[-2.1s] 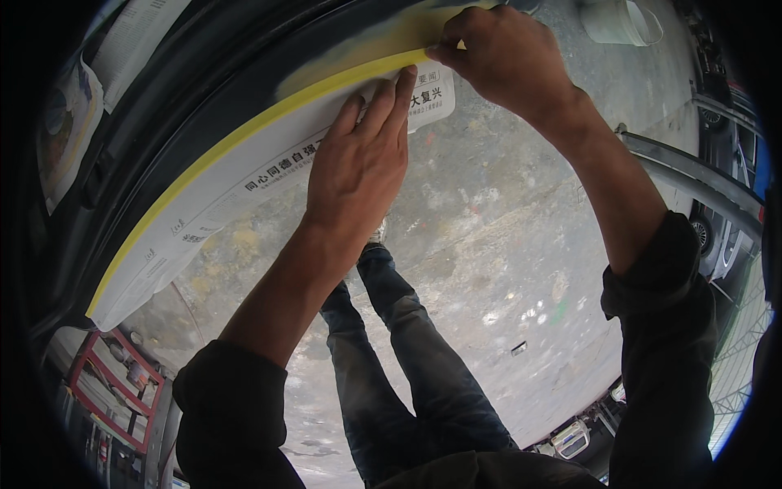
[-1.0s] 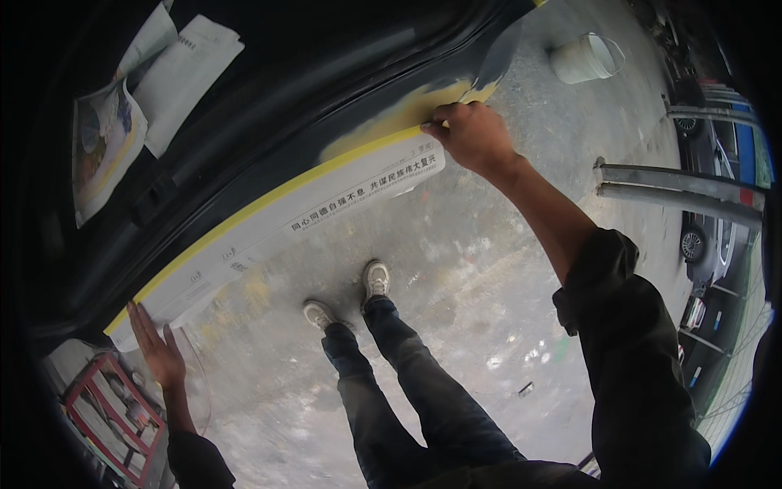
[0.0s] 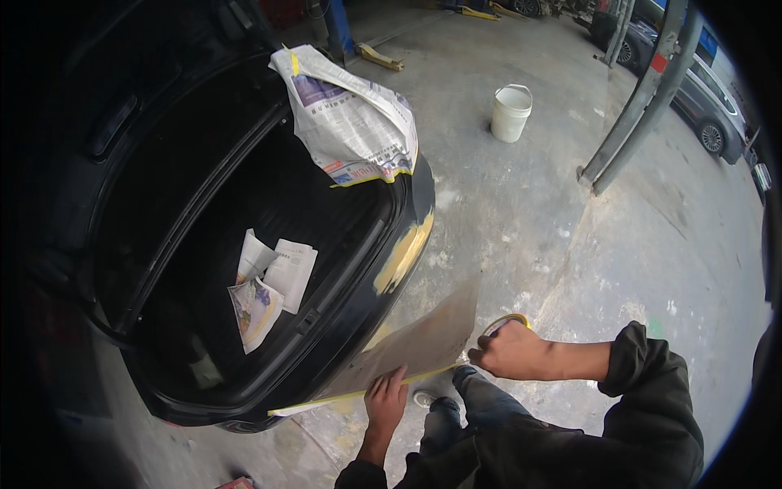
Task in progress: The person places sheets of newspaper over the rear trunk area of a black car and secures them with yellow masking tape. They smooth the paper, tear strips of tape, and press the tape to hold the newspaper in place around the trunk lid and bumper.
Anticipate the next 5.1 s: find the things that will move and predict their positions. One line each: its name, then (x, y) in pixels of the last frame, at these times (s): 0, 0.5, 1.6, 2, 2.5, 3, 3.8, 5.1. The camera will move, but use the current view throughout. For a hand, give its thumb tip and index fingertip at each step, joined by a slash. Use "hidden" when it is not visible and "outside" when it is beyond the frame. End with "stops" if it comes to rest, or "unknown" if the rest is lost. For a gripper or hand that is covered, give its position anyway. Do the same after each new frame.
newspaper sheet with yellow taped edge: (401, 351) (423, 376) (480, 248) (464, 194) (465, 161) (472, 132) (449, 87) (348, 246)
yellow masking tape roll: (506, 325) (551, 283) (508, 127) (445, 106) (457, 116) (481, 74) outside (268, 339)
left hand: (410, 383)/(404, 366) (438, 389)/(436, 376) (481, 257)/(478, 247) (472, 243)/(475, 226) (492, 194)/(484, 166) (496, 196)/(488, 194) (459, 159)/(455, 161) (417, 221)/(405, 230)
right hand: (492, 359)/(487, 353) (520, 325)/(529, 314) (527, 151)/(495, 128) (481, 153)/(438, 127) (491, 118)/(480, 120) (494, 93)/(490, 89) outside (280, 327)/(272, 323)

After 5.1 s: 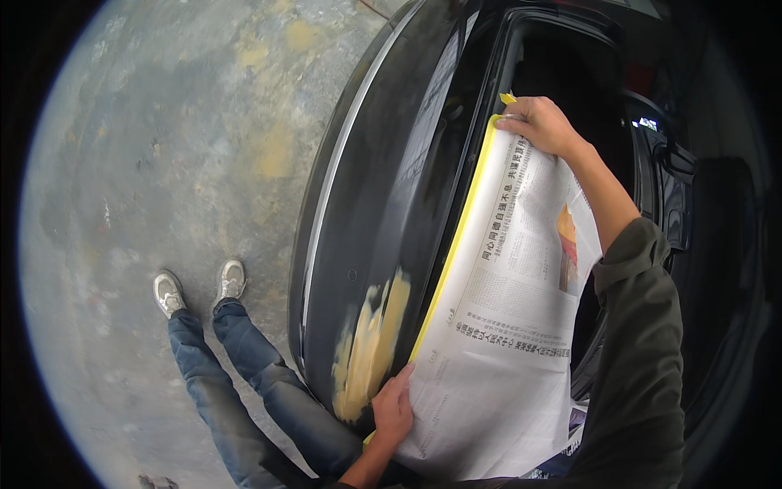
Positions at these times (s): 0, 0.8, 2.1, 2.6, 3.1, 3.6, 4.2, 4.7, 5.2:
newspaper sheet with yellow taped edge: (501, 312) (511, 298) (515, 301) (517, 305) (522, 315) (513, 311) (498, 304) (474, 294) (456, 299)
yellow masking tape roll: (510, 101) (501, 80) (502, 82) (503, 76) (507, 75) (506, 76) (510, 75) (615, 104) (644, 181)
left hand: (406, 385)/(408, 364) (413, 374)/(416, 347) (433, 360)/(422, 333) (459, 347)/(445, 316) (496, 289)/(464, 256) (527, 189)/(489, 165) (525, 153)/(485, 141) (504, 121)/(481, 127) (463, 223)/(442, 209)
right hand: (499, 126)/(504, 124) (491, 103)/(496, 97) (493, 108)/(500, 101) (496, 111)/(499, 99) (498, 113)/(498, 99) (494, 115)/(497, 106) (492, 112)/(495, 102) (586, 108)/(588, 99) (620, 202)/(623, 191)

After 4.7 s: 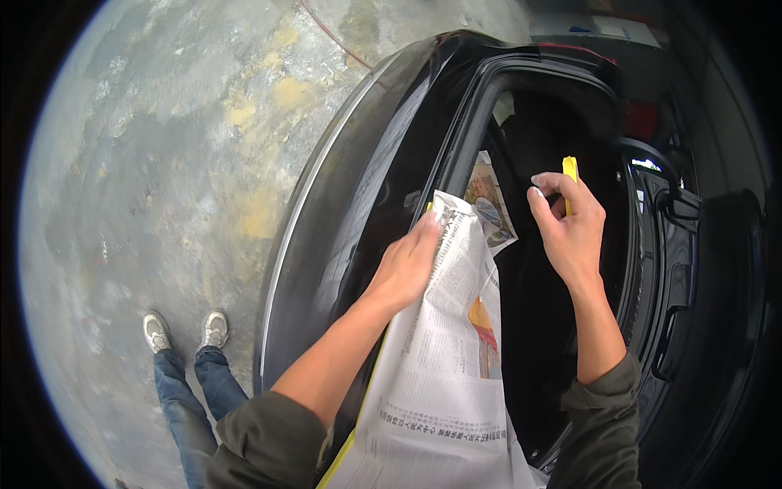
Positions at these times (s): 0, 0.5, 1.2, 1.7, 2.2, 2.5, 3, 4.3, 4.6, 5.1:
newspaper sheet with yellow taped edge: (440, 379) (424, 382) (382, 396) (364, 383) (441, 437) (441, 437) (441, 437) (442, 424) (432, 426) (433, 428)
yellow masking tape roll: (571, 181) (598, 276) (625, 419) outside outside (265, 479) (282, 444) (339, 363) (340, 370) (340, 386)
left hand: (436, 219)/(428, 221) (391, 324)/(384, 304) (366, 172)/(352, 198) (367, 135)/(351, 133) outside/(309, 457) outside/(238, 447) (330, 449)/(248, 438) outside (377, 487)/(378, 487) (380, 484)/(381, 486)
right hand: (534, 192)/(538, 181) (561, 307)/(565, 293) (607, 437)/(616, 427) outside outside (265, 480)/outside (341, 408)/(349, 398) (391, 381)/(365, 386) (394, 386)/(368, 392) (387, 400)/(361, 401)

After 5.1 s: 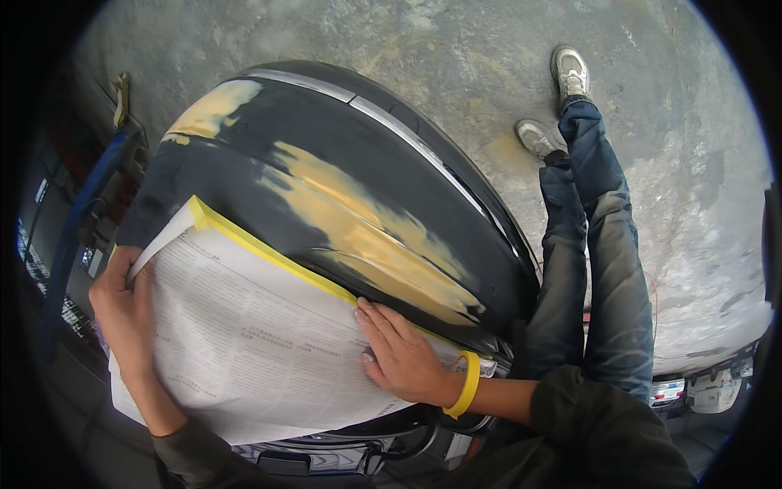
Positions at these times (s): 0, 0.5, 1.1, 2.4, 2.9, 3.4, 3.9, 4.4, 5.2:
newspaper sheet with yellow taped edge: (250, 342) (246, 338) (247, 344) (283, 369) (302, 374) (312, 370) stops
yellow masking tape roll: (463, 384) (453, 383) (447, 377) (446, 362) (447, 353) (450, 345) (448, 340) (444, 337) (439, 324)
left hand: (141, 263)/(136, 264) (143, 265)/(137, 265) (146, 269)/(141, 268) (175, 367)/(174, 374) (202, 390)/(202, 395) (229, 406)/(233, 413) (223, 395)/(231, 404) (225, 391)/(231, 395) (227, 388)/(232, 395)
right hand: (368, 360)/(362, 314) (356, 362)/(346, 313) (343, 356)/(329, 305) (338, 352)/(319, 300) (340, 347)/(315, 300) (346, 347)/(317, 301) (342, 345)/(311, 299) (341, 338)/(305, 300) (327, 331)/(291, 300)

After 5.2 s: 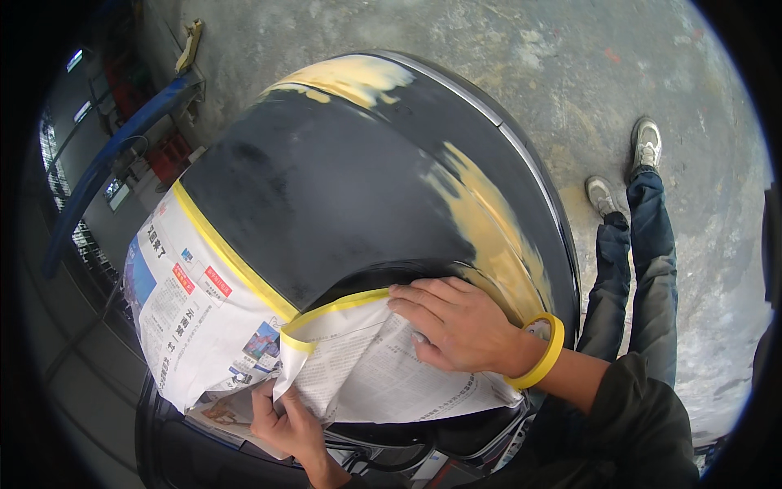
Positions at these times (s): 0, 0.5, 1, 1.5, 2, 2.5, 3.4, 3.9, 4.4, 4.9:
newspaper sheet with yellow taped edge: (369, 367) (369, 367) (376, 375) (368, 380) (362, 380) (358, 380) (355, 376) (367, 368) (339, 405) (368, 368)
yellow masking tape roll: (538, 351) (533, 354) (526, 358) (517, 362) (507, 358) (506, 353) (481, 375) (458, 397) (431, 414) (505, 373)
left hand: (281, 378)/(282, 386) (283, 376)/(282, 382) (294, 395)/(286, 389) (300, 394)/(296, 393) (304, 377)/(293, 368) (291, 373)/(302, 389) (290, 380)/(300, 389) (286, 427)/(279, 419) (304, 458)/(275, 448) (279, 422)/(257, 407)
right hand: (420, 339)/(395, 302) (426, 337)/(402, 301) (413, 342)/(382, 305) (408, 344)/(373, 309) (407, 344)/(374, 311) (397, 345)/(361, 316) (358, 384)/(326, 335) (336, 406)/(297, 351) (312, 372)/(292, 333) (423, 316)/(410, 286)

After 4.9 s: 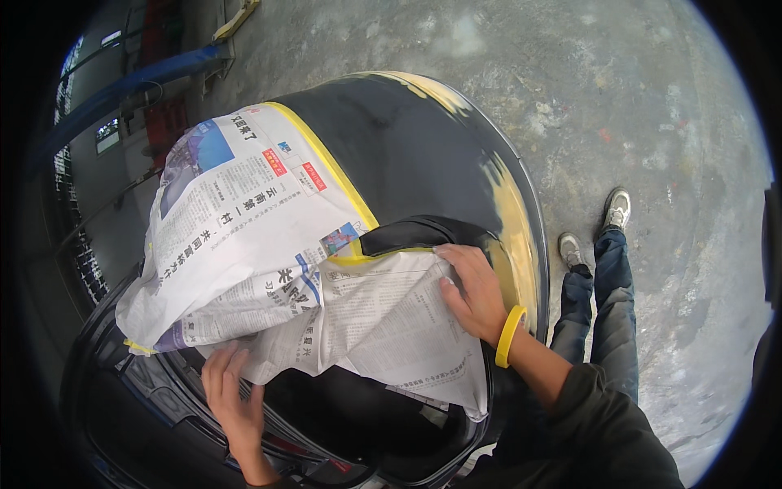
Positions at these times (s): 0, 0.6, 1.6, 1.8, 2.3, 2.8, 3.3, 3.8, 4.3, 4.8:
newspaper sheet with yellow taped edge: (385, 324) (419, 304) (408, 311) (344, 392) (339, 459) (329, 480) (334, 448) (320, 455) outside outside
yellow masking tape roll: (510, 336) (592, 357) (629, 429) (536, 463) (291, 437) (288, 483) (233, 416) (253, 395) (294, 454) (331, 473)
left hand: (258, 383)/(243, 355) (333, 357)/(321, 349) (419, 345)/(421, 342) (396, 415)/(397, 411) (399, 449)/(385, 448) (397, 459)/(389, 455) (351, 429)/(355, 422) (343, 424)/(348, 420) (332, 486)/(319, 446) (354, 474)/(335, 432)
right hand: (444, 281)/(440, 252) (518, 327)/(517, 315) (577, 379)/(579, 355) (486, 403)/(478, 380) (306, 421)/(290, 422) (308, 451)/(302, 450) (256, 411)/(251, 404) (272, 398)/(272, 390) (315, 460)/(323, 455) (326, 476)/(333, 479)

